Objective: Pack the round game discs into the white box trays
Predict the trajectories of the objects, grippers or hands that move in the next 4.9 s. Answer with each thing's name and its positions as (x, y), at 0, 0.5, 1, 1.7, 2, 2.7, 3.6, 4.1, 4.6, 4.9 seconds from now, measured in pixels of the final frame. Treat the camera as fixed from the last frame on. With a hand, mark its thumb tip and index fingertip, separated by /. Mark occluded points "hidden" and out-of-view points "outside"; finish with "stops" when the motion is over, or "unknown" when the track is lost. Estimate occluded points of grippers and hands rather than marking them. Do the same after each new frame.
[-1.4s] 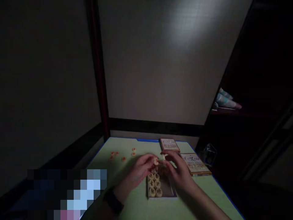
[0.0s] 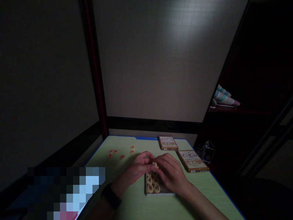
round wooden disc with red character: (155, 166) (163, 176) (162, 177) hidden hidden hidden hidden hidden hidden hidden
round wooden disc with red character: hidden (152, 155) (152, 155) (152, 156) (153, 158) (159, 173) (159, 174) hidden hidden hidden
left hand: (156, 168)/(152, 160) (151, 156)/(150, 153) (152, 156)/(151, 154) (151, 154)/(152, 155) (154, 159)/(153, 155) (146, 149)/(144, 153) (134, 145)/(134, 148) (135, 158)/(133, 157) (131, 163)/(135, 157) (128, 165)/(132, 160)
right hand: (155, 169)/(152, 164) (167, 180)/(164, 180) (166, 177)/(162, 178) (165, 176)/(161, 176) (162, 168)/(159, 165) (164, 177)/(160, 175) (164, 178)/(160, 174) (163, 165)/(161, 166) (141, 151)/(138, 148) (135, 149)/(133, 151)

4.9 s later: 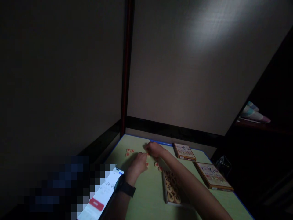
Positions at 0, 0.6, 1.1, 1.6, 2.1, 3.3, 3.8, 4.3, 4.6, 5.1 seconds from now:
round wooden disc with red character: (146, 147) (159, 149) (187, 176) (185, 187) (184, 187) hidden hidden hidden hidden hidden
round wooden disc with red character: (128, 150) hidden hidden (154, 152) (174, 170) (176, 172) (180, 177) (184, 181) stops
left hand: (143, 167)/(148, 162) (132, 152)/(134, 150) (132, 152)/(133, 154) (152, 152)/(155, 152) (172, 172)/(177, 167) (173, 173)/(179, 171) (179, 182)/(177, 164) (166, 161)/(168, 159) (166, 162)/(169, 160) (164, 160)/(166, 158)
right hand: (149, 151)/(147, 153) (161, 152)/(155, 151) (188, 180)/(183, 176) (188, 191)/(183, 187) (187, 188)/(182, 182) (188, 189)/(183, 182) (181, 183)/(174, 174) (185, 189)/(181, 182) (185, 189)/(180, 182) (186, 189)/(180, 180)

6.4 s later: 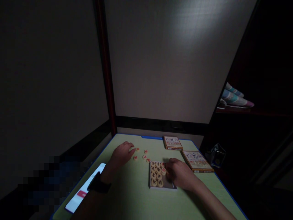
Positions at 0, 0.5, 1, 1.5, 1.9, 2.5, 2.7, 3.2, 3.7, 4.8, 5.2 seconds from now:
round wooden disc with red character: (119, 153) (119, 153) (119, 153) (119, 153) (119, 153) (119, 153) (119, 153) hidden hidden (128, 155) (129, 154)
left hand: (132, 149)/(132, 149) (138, 151)/(140, 152) (145, 157)/(146, 160) (150, 163)/(151, 166) (150, 162)/(151, 166) (150, 163)/(151, 167) (147, 159)/(148, 162) (126, 155)/(131, 154) (128, 155)/(131, 155) (125, 157)/(130, 153) (127, 157)/(130, 158)
right hand: (171, 174)/(169, 174) (172, 177)/(169, 176) (171, 180)/(167, 172) (171, 178)/(165, 172) (166, 183)/(160, 177) (167, 180)/(160, 175) (168, 180)/(163, 178) (173, 175)/(171, 176) (174, 173)/(172, 174) (174, 172)/(172, 174) (165, 162)/(163, 162)

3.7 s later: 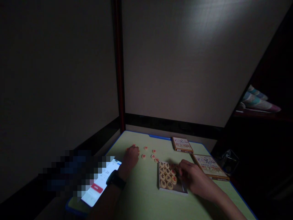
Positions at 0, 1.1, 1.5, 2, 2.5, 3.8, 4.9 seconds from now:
round wooden disc with red character: (146, 148) (146, 148) (146, 148) (145, 145) (165, 148) hidden hidden
round wooden disc with red character: hidden (136, 153) (138, 152) (142, 151) (146, 150) (155, 156) (170, 161)
left hand: (136, 153)/(138, 153) (133, 154)/(138, 151) (135, 154)/(138, 155) (135, 155)/(140, 155) (145, 152)/(148, 152) (153, 156)/(157, 153) (170, 166)/(171, 157)
right hand: (184, 176)/(182, 178) (185, 176)/(182, 178) (175, 164)/(173, 164) (146, 149)/(145, 150) (166, 152)/(163, 152) (178, 172)/(175, 171) (175, 171)/(169, 162)

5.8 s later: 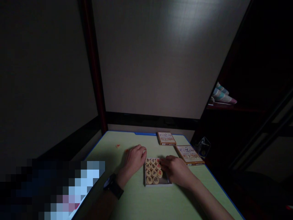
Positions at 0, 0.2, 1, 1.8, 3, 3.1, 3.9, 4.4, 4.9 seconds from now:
round wooden disc with red character: (118, 145) (118, 145) hidden hidden (130, 147) (133, 144) (153, 154) (159, 158) hidden
left hand: (144, 152)/(145, 154) (144, 152)/(145, 154) (125, 144)/(126, 144) (117, 150)/(124, 144) (128, 148)/(130, 147) (134, 146)/(136, 143) (159, 159)/(155, 152) (162, 163)/(161, 156) (162, 164)/(160, 157)
right hand: (163, 166)/(163, 169) (164, 166)/(162, 167) (166, 167)/(164, 167) (168, 159)/(165, 159) (168, 160)/(164, 160) (167, 159)/(163, 159) (165, 158)/(161, 155) (161, 161)/(158, 161) (160, 163)/(155, 159)

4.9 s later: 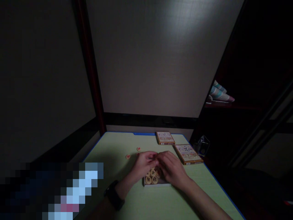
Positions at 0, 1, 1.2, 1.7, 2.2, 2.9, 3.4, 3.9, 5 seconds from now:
round wooden disc with red character: (128, 156) (128, 156) (128, 156) (128, 157) (128, 158) (137, 155) (136, 149) (136, 144) (145, 146)
round wooden disc with red character: (141, 157) (141, 157) (141, 157) (141, 157) (141, 157) (141, 157) (141, 157) (141, 157) (151, 143)
left hand: (161, 164)/(159, 156) (150, 152)/(150, 150) (150, 152)/(150, 150) (134, 148)/(136, 145) (127, 159)/(128, 158) (136, 156)/(141, 152) (136, 157)/(141, 153) (135, 144)/(139, 142) (144, 148)/(148, 141)
right hand: (158, 163)/(154, 159) (164, 173)/(156, 167) (165, 174)/(157, 167) (167, 174)/(158, 166) (167, 175)/(161, 169) (164, 166)/(162, 166) (163, 165)/(163, 166) (152, 157)/(149, 155) (148, 145)/(150, 141)

